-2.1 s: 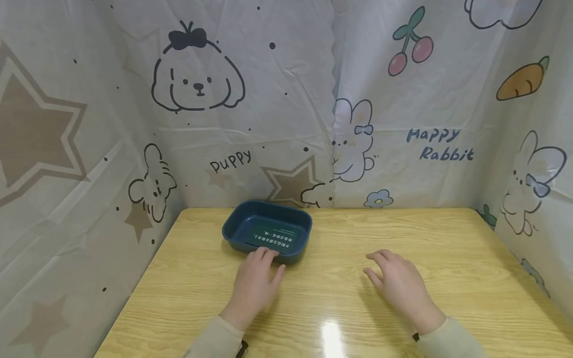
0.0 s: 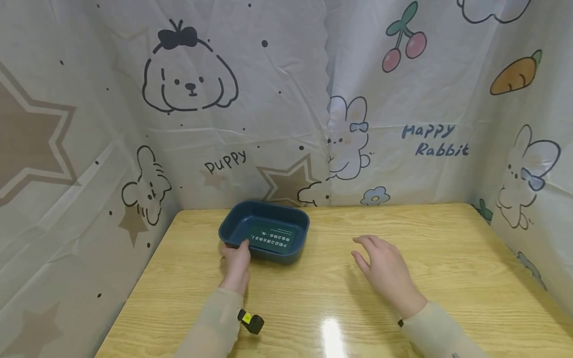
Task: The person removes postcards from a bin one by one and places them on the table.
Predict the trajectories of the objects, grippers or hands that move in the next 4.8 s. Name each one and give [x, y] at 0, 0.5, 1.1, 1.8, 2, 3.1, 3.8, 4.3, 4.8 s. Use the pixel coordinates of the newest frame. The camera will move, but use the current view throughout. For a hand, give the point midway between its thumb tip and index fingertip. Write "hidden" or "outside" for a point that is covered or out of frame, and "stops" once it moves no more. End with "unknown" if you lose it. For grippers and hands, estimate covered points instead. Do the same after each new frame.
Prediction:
dark blue plastic bin: [264, 231] [264, 231] [264, 232] [270, 233] [273, 233] [281, 234] [287, 235] [294, 238] [298, 239]
green postcard with two long lines of large white text: [271, 238] [271, 238] [271, 238] [276, 239] [278, 239] [286, 242] [292, 244] [298, 247] [301, 248]
left hand: [231, 239] [230, 239] [230, 239] [232, 235] [235, 234] [242, 229] [249, 226] [256, 225] [260, 223]
right hand: [345, 244] [346, 237] [349, 231] [341, 225] [340, 223] [337, 221] [336, 223] [333, 224] [327, 226]

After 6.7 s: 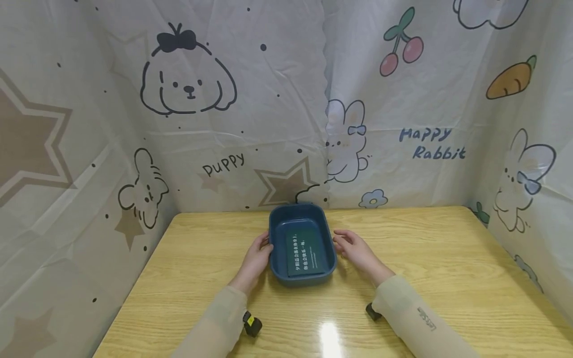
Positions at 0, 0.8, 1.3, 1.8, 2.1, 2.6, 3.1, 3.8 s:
dark blue plastic bin: [303, 244] [304, 247] [305, 248] [305, 252] [306, 255] [307, 261] [306, 268] [307, 274]
green postcard with two long lines of large white text: [304, 254] [307, 256] [307, 257] [306, 262] [307, 266] [308, 271] [309, 276] [309, 284]
left hand: [266, 235] [269, 236] [269, 237] [269, 240] [269, 244] [268, 250] [268, 256] [267, 260]
right hand: [327, 231] [327, 230] [326, 233] [326, 236] [327, 239] [328, 245] [330, 252] [330, 258]

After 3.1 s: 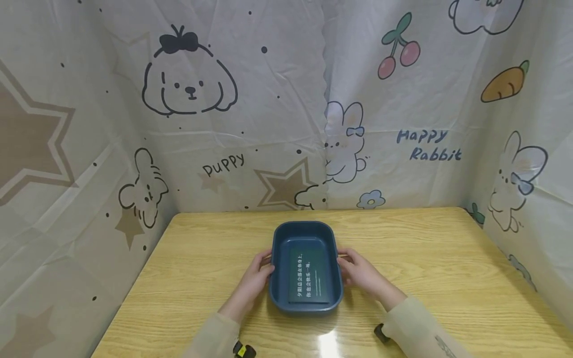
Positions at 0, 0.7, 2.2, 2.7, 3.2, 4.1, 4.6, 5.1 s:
dark blue plastic bin: [305, 267] [306, 273] [305, 281] [306, 282] stops
green postcard with two long lines of large white text: [308, 275] [308, 283] [308, 290] [308, 291] stops
left hand: [268, 255] [267, 259] [265, 267] [265, 268] [265, 268] [265, 258] stops
right hand: [328, 252] [329, 258] [330, 264] [330, 265] [330, 264] [330, 253] [328, 255] [328, 258]

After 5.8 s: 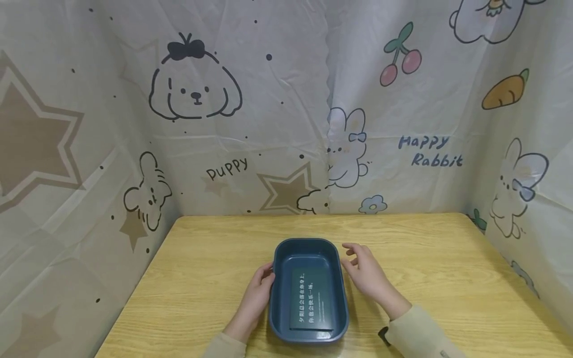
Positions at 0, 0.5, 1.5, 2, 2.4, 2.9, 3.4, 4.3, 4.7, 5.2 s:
green postcard with two long lines of large white text: [311, 298] [311, 298] [311, 298] [311, 299] [311, 299] [311, 298] [312, 296] [311, 293] [318, 273] [348, 269]
right hand: [333, 249] [306, 264] [306, 273] [307, 274] [306, 273] [305, 272] [304, 271] [305, 254] [319, 237] [344, 235]

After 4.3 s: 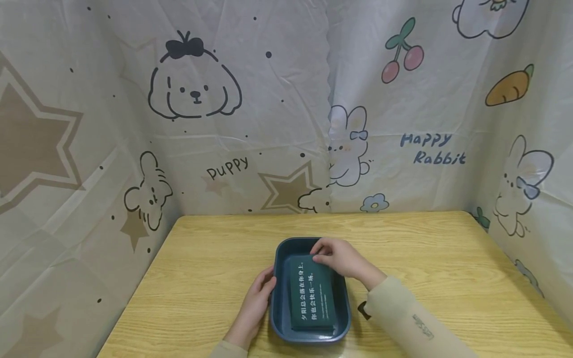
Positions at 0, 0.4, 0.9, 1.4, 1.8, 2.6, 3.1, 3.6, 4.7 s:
green postcard with two long lines of large white text: [312, 292] [320, 273] [350, 269] [373, 274] [375, 284] [370, 292] stops
right hand: [306, 253] [320, 237] [346, 235] [364, 240] [364, 250] [358, 259] stops

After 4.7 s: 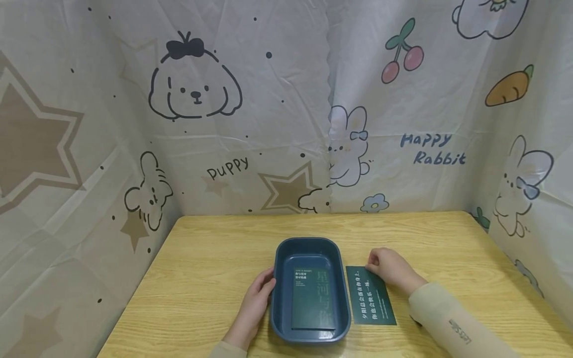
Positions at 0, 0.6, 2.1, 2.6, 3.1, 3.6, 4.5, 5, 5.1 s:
right hand: [359, 262] [341, 252] [304, 270] [306, 273] [310, 274] [309, 273] [306, 261] [307, 256] [307, 255]

